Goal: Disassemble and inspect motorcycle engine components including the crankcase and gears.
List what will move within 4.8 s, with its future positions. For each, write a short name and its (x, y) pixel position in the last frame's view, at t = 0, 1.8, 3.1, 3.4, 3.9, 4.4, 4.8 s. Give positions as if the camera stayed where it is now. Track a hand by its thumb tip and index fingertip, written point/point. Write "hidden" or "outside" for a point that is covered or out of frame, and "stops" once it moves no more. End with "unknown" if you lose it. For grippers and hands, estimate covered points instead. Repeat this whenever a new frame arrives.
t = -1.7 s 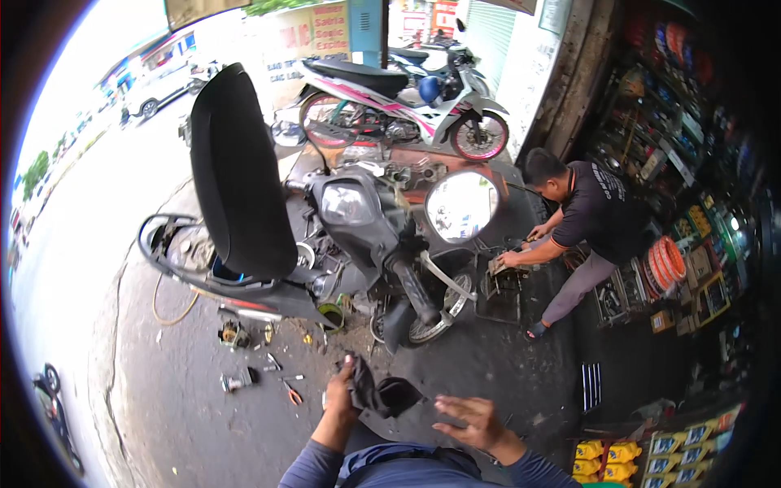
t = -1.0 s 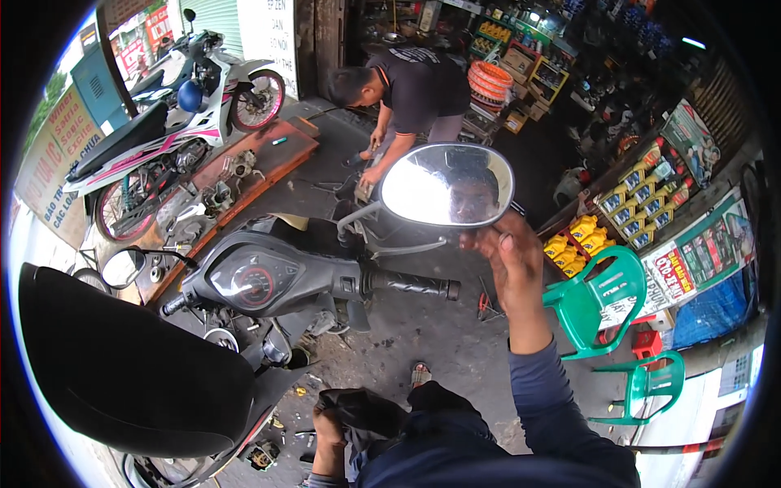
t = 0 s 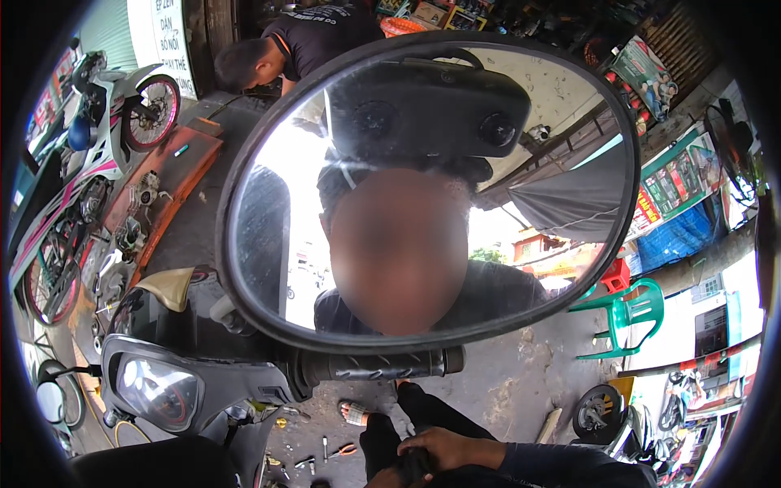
black cloth mask: (415, 465) (425, 447) (510, 323) (515, 245) (510, 137) (469, 108) (477, 114)
left hand: (429, 480)/(428, 472) (432, 475)/(432, 461) (487, 286)/(479, 282) (574, 245)/(562, 238) (511, 117)/(489, 105) (459, 96)/(454, 103) (465, 105)/(467, 108)
right hand: (421, 475)/(402, 450) (427, 459)/(411, 443) (496, 335)/(495, 312) (520, 272)/(511, 258) (512, 131)/(490, 130) (464, 100)/(458, 101) (478, 108)/(455, 120)

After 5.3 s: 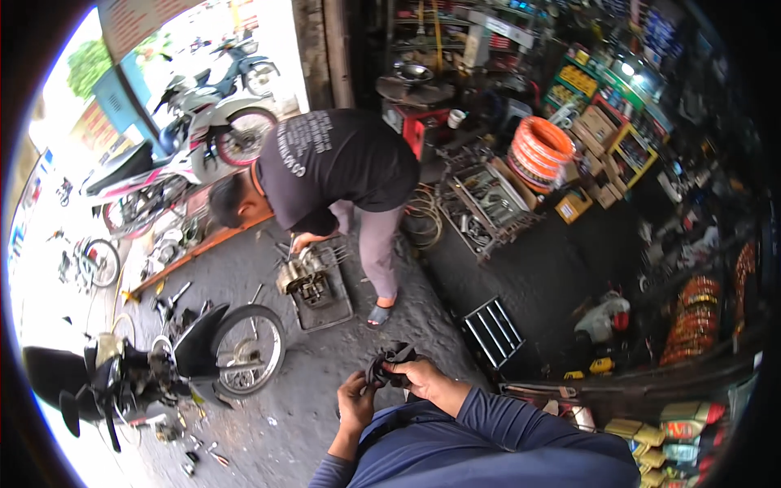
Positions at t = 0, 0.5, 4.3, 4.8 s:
left hand: (380, 385)/(377, 380) (368, 328)/(387, 315) unknown

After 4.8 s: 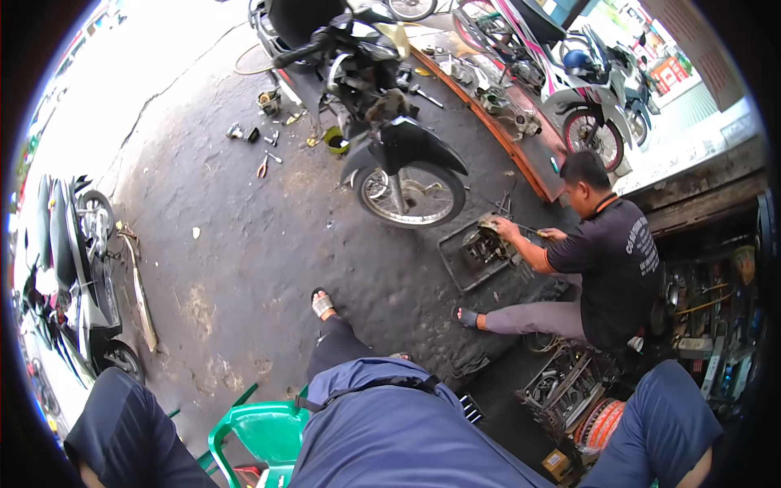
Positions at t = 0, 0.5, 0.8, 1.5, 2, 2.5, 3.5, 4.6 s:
long dark socket wrench: (273, 156) (273, 156) (273, 156) (272, 162) (274, 154) (284, 147) (273, 153) (212, 149)

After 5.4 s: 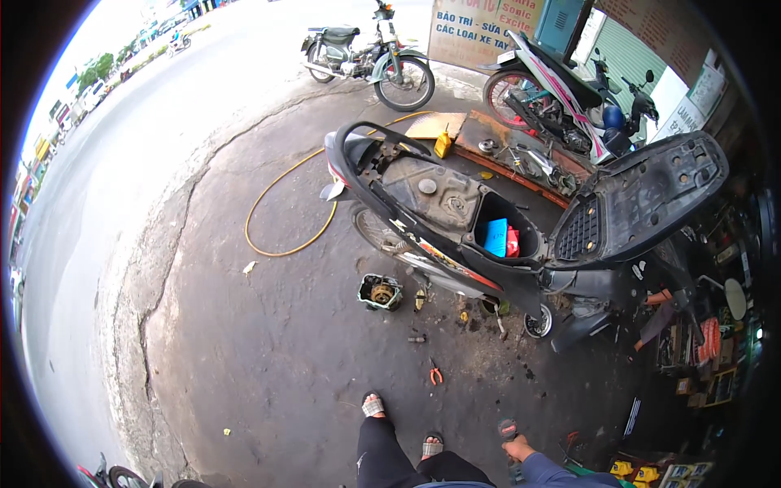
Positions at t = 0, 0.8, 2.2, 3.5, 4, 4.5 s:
teal cordless impact wrench: (510, 439) (332, 291) (430, 144) hidden hidden hidden
left hand: outside (189, 310)/(183, 315) (450, 133)/(444, 133) (461, 219)/(463, 222) stops
right hand: (504, 447)/(509, 448) (323, 301)/(338, 297) (436, 132)/(441, 135) (446, 220)/(446, 221) (463, 212)/(460, 215) (470, 219)/(467, 219)

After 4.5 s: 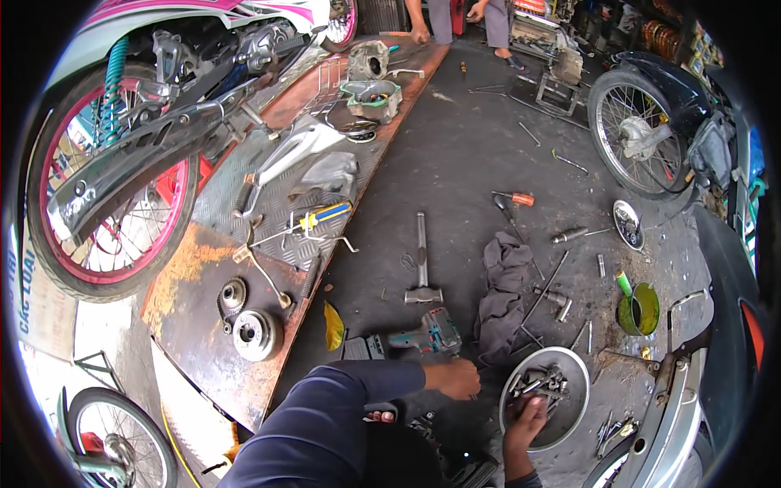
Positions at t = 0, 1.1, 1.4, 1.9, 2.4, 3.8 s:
small chrome socket: hidden hidden (483, 339) (527, 366) hidden hidden
grey shop rag: (503, 295) (503, 295) (503, 295) (503, 295) (503, 296) (186, 319)
left hand: (466, 397)/(465, 388) (496, 351)/(500, 335) (495, 342)/(493, 339) (531, 374)/(533, 376) (504, 302)/(506, 269) (307, 349)/(312, 333)
right hand: (535, 396)/(523, 400) (384, 169)/(387, 186) (534, 236)/(531, 247) (538, 453)/(536, 452) (535, 477)/(533, 475) (483, 398)/(481, 394)

